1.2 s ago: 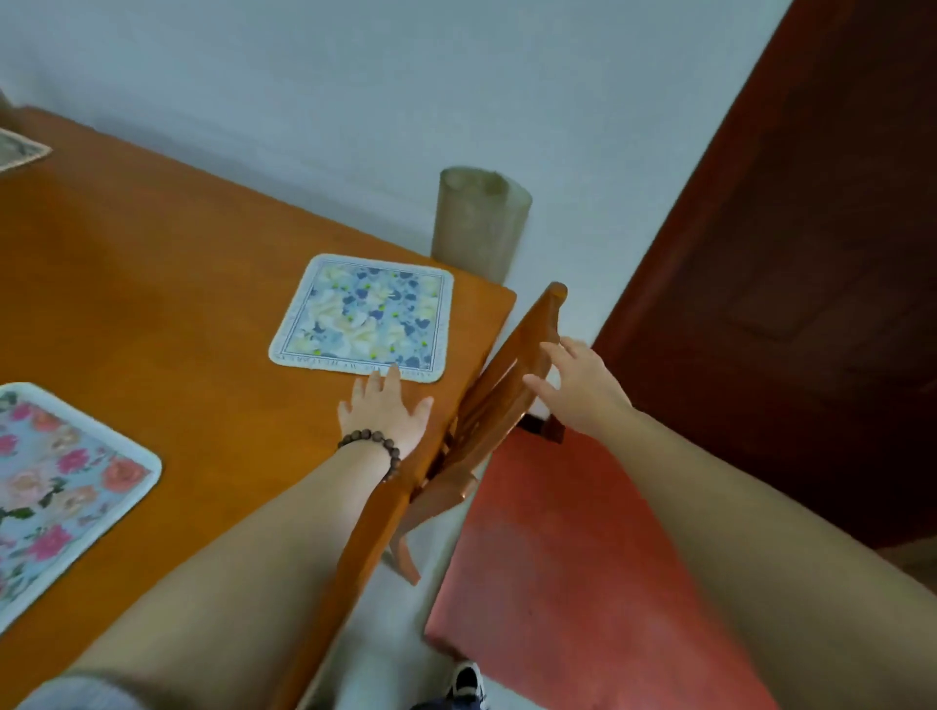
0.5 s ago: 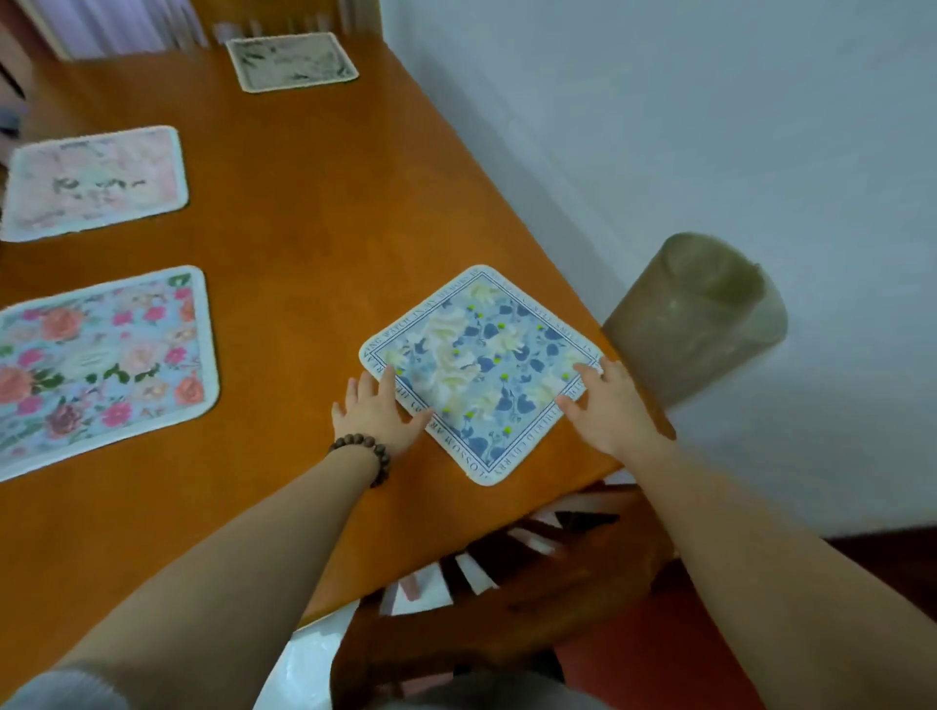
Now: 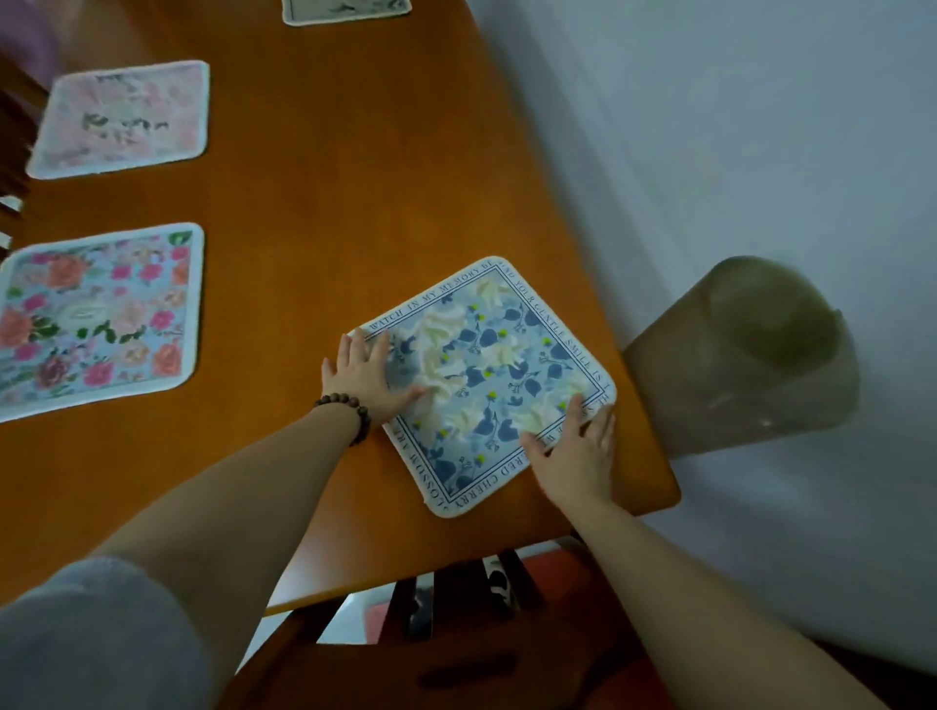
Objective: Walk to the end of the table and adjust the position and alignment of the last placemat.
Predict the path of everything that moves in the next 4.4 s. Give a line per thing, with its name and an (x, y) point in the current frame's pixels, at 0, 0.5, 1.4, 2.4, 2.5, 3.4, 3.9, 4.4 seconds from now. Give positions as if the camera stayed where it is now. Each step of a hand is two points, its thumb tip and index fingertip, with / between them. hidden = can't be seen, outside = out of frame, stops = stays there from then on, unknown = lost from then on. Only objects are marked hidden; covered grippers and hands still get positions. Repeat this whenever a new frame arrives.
blue floral placemat with lettered border: (477, 379) (475, 382) (417, 400) (422, 357) (421, 354) (409, 384) (424, 414) (429, 448)
left hand: (431, 384)/(386, 329) (416, 383)/(373, 330) (336, 482)/(298, 431) (385, 320)/(347, 275) (381, 325)/(342, 282) (354, 426)/(311, 380) (397, 554)/(353, 443) (399, 588)/(357, 476)
right hand: (525, 427)/(584, 391) (516, 412)/(573, 383) (446, 367)/(483, 320) (487, 416)/(530, 353) (489, 404)/(529, 344) (450, 421)/(483, 366) (464, 436)/(496, 379) (479, 512)/(511, 411)

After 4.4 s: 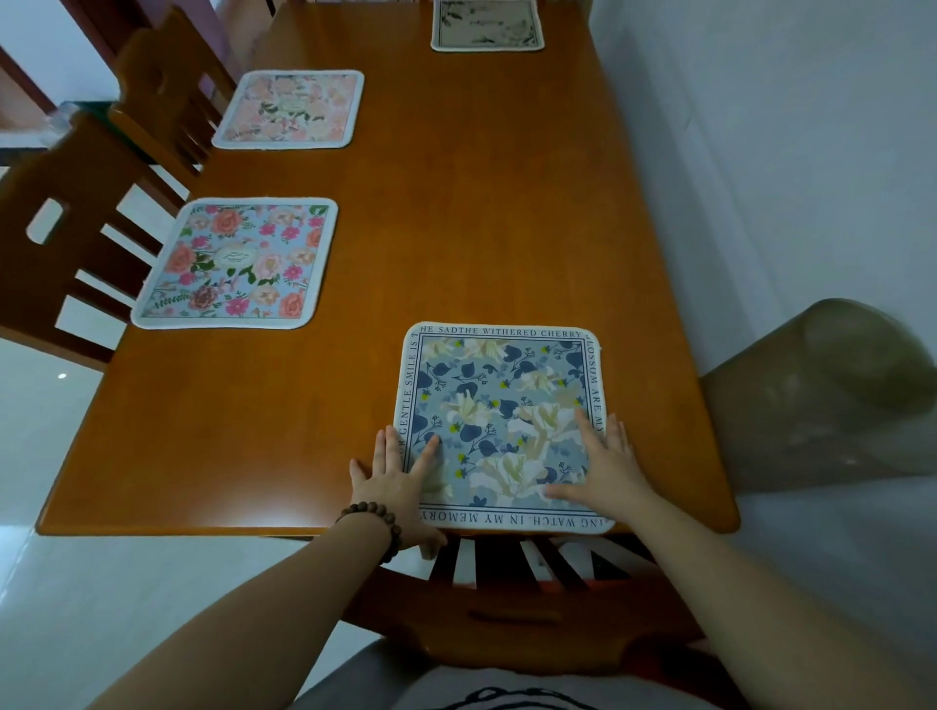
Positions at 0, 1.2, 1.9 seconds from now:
left hand: (452, 540)/(433, 431) (449, 541)/(436, 444) (460, 497)/(434, 426)
right hand: (537, 488)/(581, 405) (553, 535)/(571, 436) (565, 499)/(588, 446)

